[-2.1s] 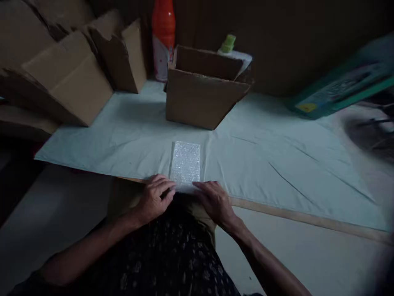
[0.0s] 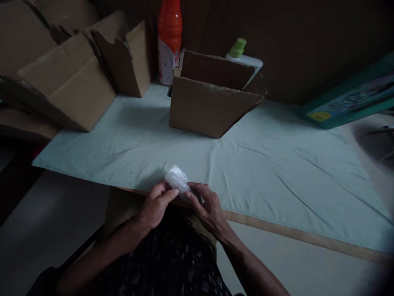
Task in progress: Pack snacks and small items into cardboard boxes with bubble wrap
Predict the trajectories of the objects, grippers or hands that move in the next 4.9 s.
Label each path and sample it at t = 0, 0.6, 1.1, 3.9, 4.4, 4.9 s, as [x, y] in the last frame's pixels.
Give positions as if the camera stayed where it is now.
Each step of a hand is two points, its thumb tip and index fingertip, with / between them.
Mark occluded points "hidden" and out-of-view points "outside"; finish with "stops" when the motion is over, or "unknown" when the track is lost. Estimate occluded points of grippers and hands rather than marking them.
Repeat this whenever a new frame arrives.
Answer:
rolled bubble wrap: [178, 181] [193, 193] [258, 146] hidden hidden hidden
cardboard box with red snack bag: [211, 95] [211, 95] [214, 97] [107, 99] stops
left hand: [180, 190]/[183, 183] [190, 204]/[193, 202] [190, 94]/[198, 82] unknown
right hand: [188, 191]/[184, 185] [197, 194]/[196, 178] [281, 143]/[279, 138] [151, 185]/[147, 175] [154, 180]/[146, 174] [153, 183]/[151, 175]

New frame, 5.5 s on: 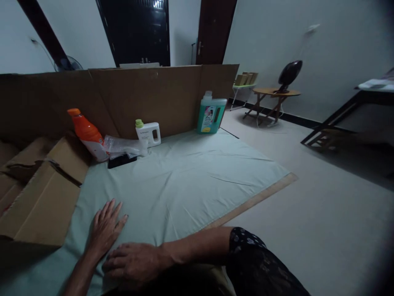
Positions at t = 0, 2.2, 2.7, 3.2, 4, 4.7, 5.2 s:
long clear bubble wrap sheet: [125, 146] [125, 146] [125, 146] [125, 146] [143, 154] [161, 171] [161, 171]
left hand: [124, 215]/[122, 203] [181, 216]/[182, 199] [198, 241]/[198, 211] [152, 199]/[152, 189] [146, 192]/[142, 181] stops
right hand: [119, 287]/[108, 278] [205, 154]/[209, 152] unknown

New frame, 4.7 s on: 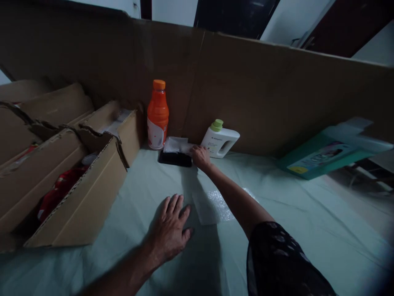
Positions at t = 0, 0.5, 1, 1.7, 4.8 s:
long clear bubble wrap sheet: [222, 206] [222, 206] [222, 206] [229, 201] [185, 150]
right hand: [194, 154]/[189, 153] [205, 165]/[200, 157] [195, 144]/[191, 141] [218, 196]/[218, 197] unknown

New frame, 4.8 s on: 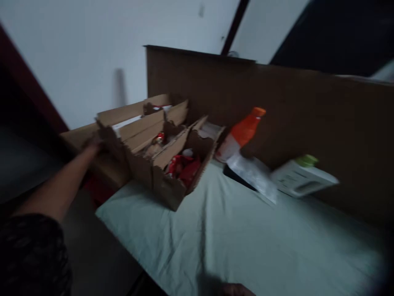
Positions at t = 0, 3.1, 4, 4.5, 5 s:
rolled bubble wrap: [188, 153] [188, 153] [188, 153] [227, 148] [273, 142]

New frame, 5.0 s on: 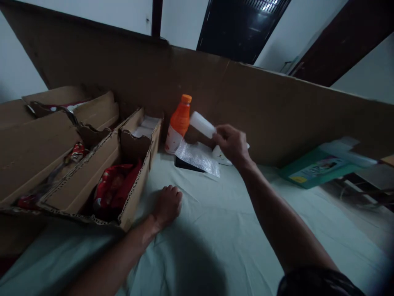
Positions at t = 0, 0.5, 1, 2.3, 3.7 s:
white bubble wrap piece: [146, 127] [145, 126] [139, 116] hidden hidden
right hand: [215, 137]/[213, 132] [155, 125]/[154, 125] [152, 109]/[153, 110] [115, 115]/[114, 117] [99, 126]/[98, 130]

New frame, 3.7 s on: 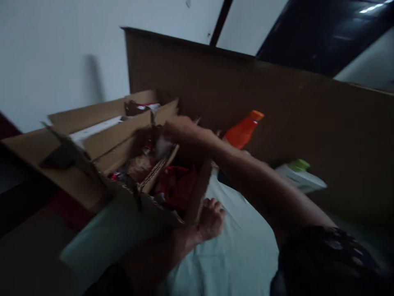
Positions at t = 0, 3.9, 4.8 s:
small bubble wrap bundle: [163, 146] [247, 173] [247, 173]
long white wrapping sheet: hidden [201, 73] [261, 160]
right hand: [174, 129]/[171, 133] [219, 79]/[220, 82] [236, 171]/[233, 166]

